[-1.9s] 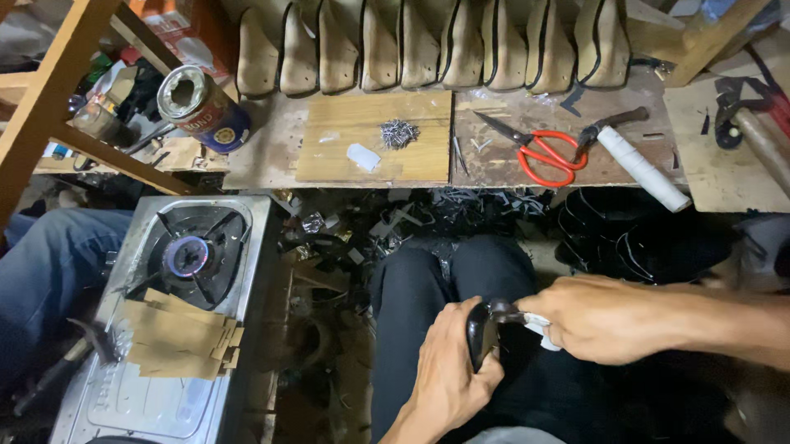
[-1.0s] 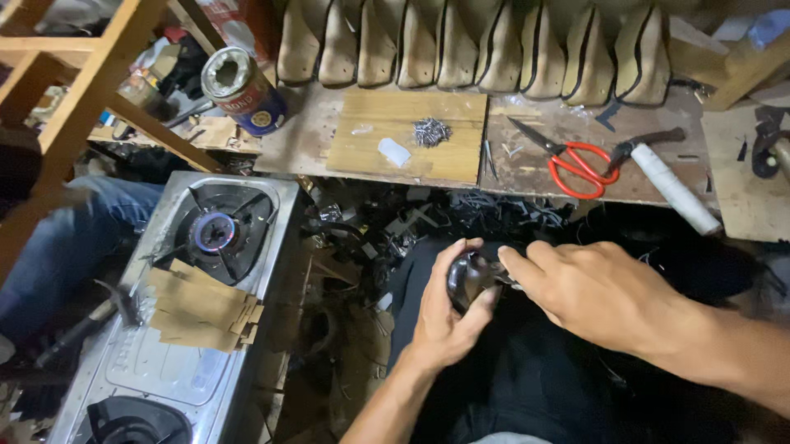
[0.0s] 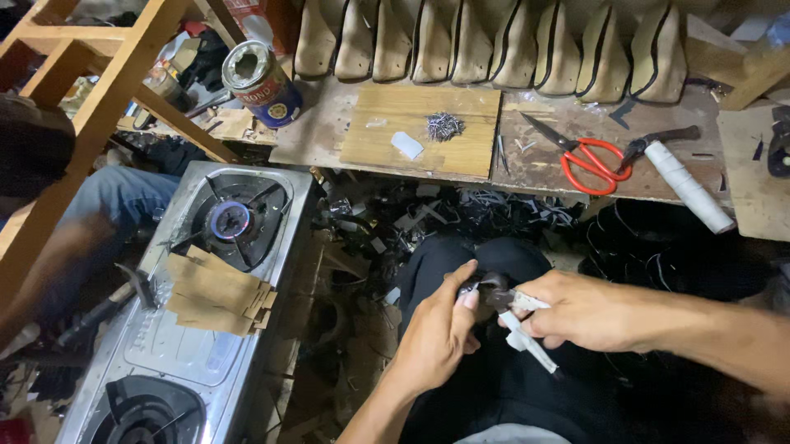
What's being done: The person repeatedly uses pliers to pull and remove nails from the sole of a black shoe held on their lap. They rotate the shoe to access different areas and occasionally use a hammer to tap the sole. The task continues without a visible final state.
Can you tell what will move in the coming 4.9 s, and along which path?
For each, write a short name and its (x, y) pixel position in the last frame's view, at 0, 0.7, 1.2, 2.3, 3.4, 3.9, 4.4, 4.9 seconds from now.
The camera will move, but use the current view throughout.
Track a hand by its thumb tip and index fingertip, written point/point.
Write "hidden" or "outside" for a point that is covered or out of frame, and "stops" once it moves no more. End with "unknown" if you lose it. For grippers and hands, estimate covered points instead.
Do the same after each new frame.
black shoe on a wooden last: (484, 294) (477, 293) (486, 300) (484, 301) (475, 306) stops
pliers with white-wrapped handles: (518, 311) (501, 302) (523, 312) (503, 321) (498, 347) (494, 368) (482, 353) (492, 368)
left hand: (471, 296)/(474, 265) (460, 281)/(470, 257) (475, 304)/(472, 272) (466, 297)/(465, 270) (467, 325)/(464, 299) (455, 325)/(454, 300) (451, 326)/(452, 305) (457, 341)/(456, 314)
right hand: (528, 332)/(521, 328) (509, 318)/(488, 274) (531, 333)/(503, 314) (511, 342)/(490, 295) (503, 369)/(492, 334) (487, 375)/(485, 366) (479, 365)/(478, 342) (495, 371)/(485, 385)

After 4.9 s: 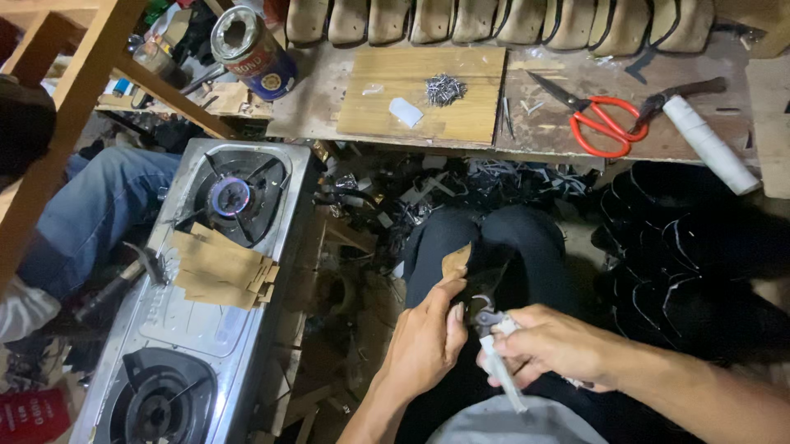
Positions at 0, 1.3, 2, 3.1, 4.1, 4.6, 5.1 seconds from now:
black shoe on a wooden last: (475, 281) (463, 272) (494, 307) stops
pliers with white-wrapped handles: (494, 338) (531, 305) (514, 384) stops
hammer with white-wrapped handle: (699, 133) (699, 133) (698, 128) (555, 298) (642, 288) (623, 285) (551, 270)
left hand: (458, 311)/(458, 285) (419, 264)/(432, 254) (490, 232)/(482, 242) (490, 211)/(512, 239) (488, 209)/(513, 242) (483, 205)/(513, 242) (479, 201)/(512, 240)
right hand: (498, 341)/(488, 355) (485, 295)/(483, 300) (679, 151)/(711, 126) (549, 320)/(554, 276) (621, 317)/(621, 278) (588, 292)/(572, 291) (540, 295)/(554, 297)

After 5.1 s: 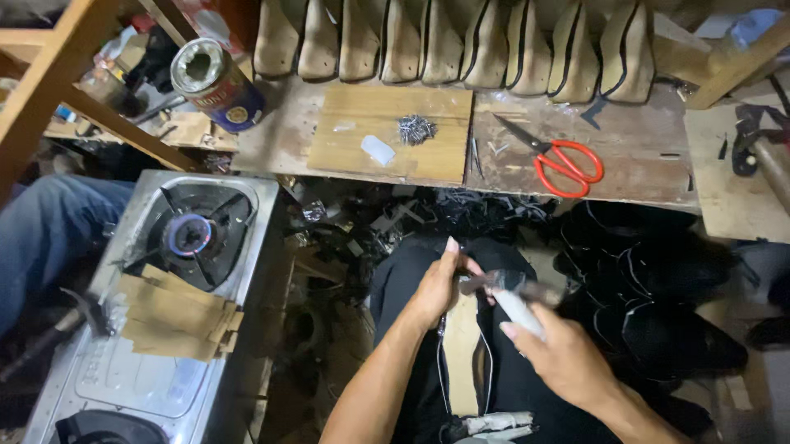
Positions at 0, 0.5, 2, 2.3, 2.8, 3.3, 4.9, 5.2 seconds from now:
black shoe on a wooden last: (464, 348) (462, 352) (447, 354) (443, 350) (428, 322) (487, 336) (488, 365) (490, 369)
pliers with white-wrapped handles: (489, 427) (489, 427) (489, 427) (489, 427) (554, 428) hidden hidden (556, 432)
hammer with white-wrapped handle: (521, 313) (574, 330) (641, 175) (650, 193) stops
left hand: (449, 238)/(481, 276) (433, 271)/(466, 285) (415, 283)/(447, 293) (406, 281)/(438, 288) (362, 255)/(395, 253) (408, 253)/(450, 237) outside (491, 372)/(485, 292)
right hand: (510, 333)/(523, 334) (564, 341)/(550, 313) (643, 190)/(657, 174) (518, 368)/(516, 349) (558, 426)/(551, 411) (501, 411)/(524, 348) (483, 350)/(485, 293) (493, 349)/(489, 300)

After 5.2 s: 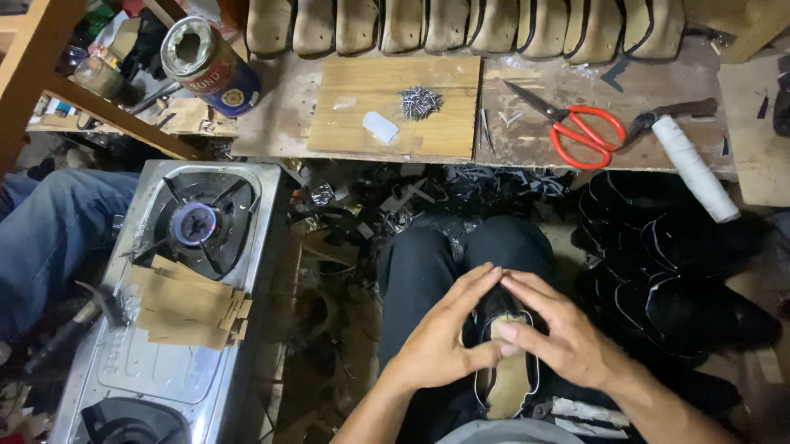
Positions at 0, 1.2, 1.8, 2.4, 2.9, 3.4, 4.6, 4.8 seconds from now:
black shoe on a wooden last: (506, 352) (499, 347) (506, 347) (511, 344) (486, 339) (474, 336) (495, 349) (495, 348)
pliers with white-wrapped handles: (578, 416) (578, 416) (576, 374) (548, 319) (511, 179) (478, 98) (499, 122) (499, 122)
left hand: (508, 356)/(500, 271) (503, 313)/(484, 266) (507, 322)/(488, 265) (510, 323)/(491, 264) (483, 305)/(459, 260) (470, 313)/(452, 263) (495, 327)/(478, 273) (500, 320)/(475, 263)
right hand: (510, 330)/(505, 279) (536, 332)/(533, 315) (577, 401)/(582, 388) (553, 336)/(534, 306) (506, 194)/(509, 170) (490, 101)/(492, 76) (498, 317)/(492, 286) (504, 303)/(496, 281)

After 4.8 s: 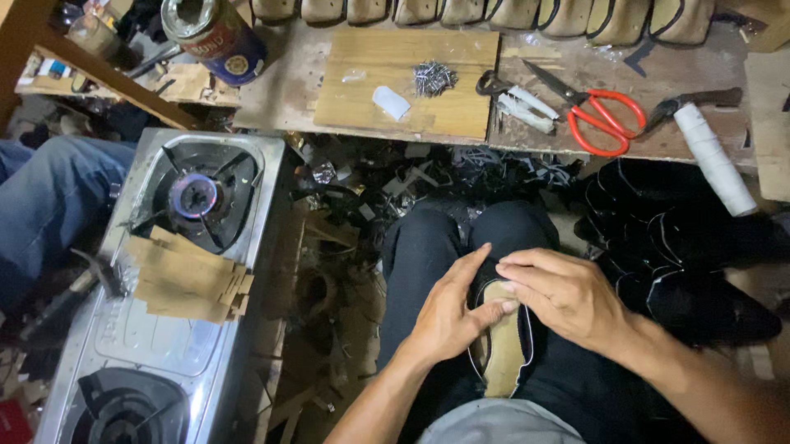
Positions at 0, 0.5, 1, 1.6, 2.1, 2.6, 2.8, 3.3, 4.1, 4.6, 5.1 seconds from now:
black shoe on a wooden last: (500, 333) (501, 330) (500, 329) (502, 329) (493, 324) (482, 318) (489, 317) (516, 314) (502, 329) stops
pliers with white-wrapped handles: (518, 101) (518, 101) (518, 101) (518, 101) (518, 98) (554, 79) (572, 266) (583, 319) (554, 331) (570, 326) (558, 337)
left hand: (507, 305)/(483, 248) (495, 281)/(491, 251) (502, 283)/(488, 254) (499, 278)/(484, 254) (493, 288)/(477, 246) (479, 288)/(451, 239) (488, 294)/(459, 241) (527, 314)/(500, 252) (500, 293)/(493, 249) (506, 306)/(501, 260) (497, 299)/(503, 265)
right hand: (512, 289)/(505, 266) (512, 272)/(510, 261) (525, 285)/(527, 282) (516, 286)/(509, 263) (541, 125)/(559, 92) (584, 124)/(590, 83) (578, 291)/(588, 289) (573, 334)/(572, 336) (552, 332)/(534, 330) (562, 328)/(553, 338) (551, 338)/(533, 322)

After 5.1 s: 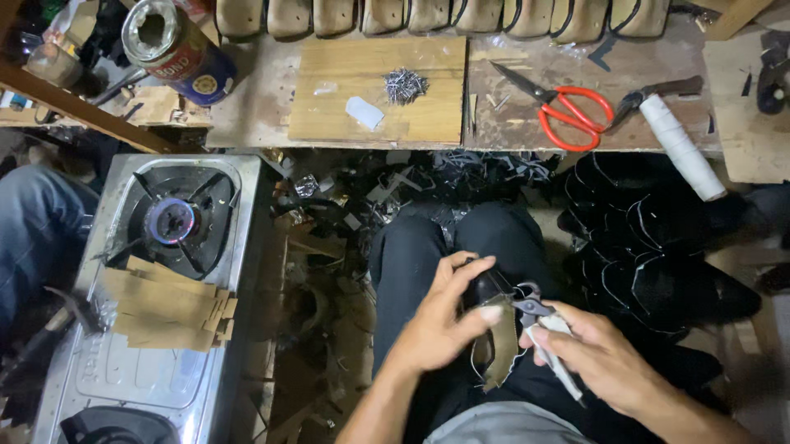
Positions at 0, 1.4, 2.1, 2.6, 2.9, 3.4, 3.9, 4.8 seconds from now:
black shoe on a wooden last: (494, 327) (515, 336) (498, 338) (502, 342) (494, 337) (505, 312) (456, 274) (145, 182)
pliers with white-wrapped handles: (543, 328) (582, 359) (571, 360) (582, 358) (561, 351) (589, 327) (552, 319) (493, 296)
left hand: (481, 296)/(485, 262) (523, 350)/(516, 297) (497, 343)/(494, 301) (502, 353)/(505, 306) (496, 344)/(498, 300) (491, 339)/(488, 282) (457, 324)/(446, 273) (200, 222)/(113, 203)
right hand: (538, 330)/(520, 316) (607, 386)/(566, 344) (575, 379)/(547, 371) (573, 374)/(556, 372) (547, 363)/(540, 355) (576, 330)/(568, 332) (554, 325)/(539, 313) (484, 304)/(481, 288)

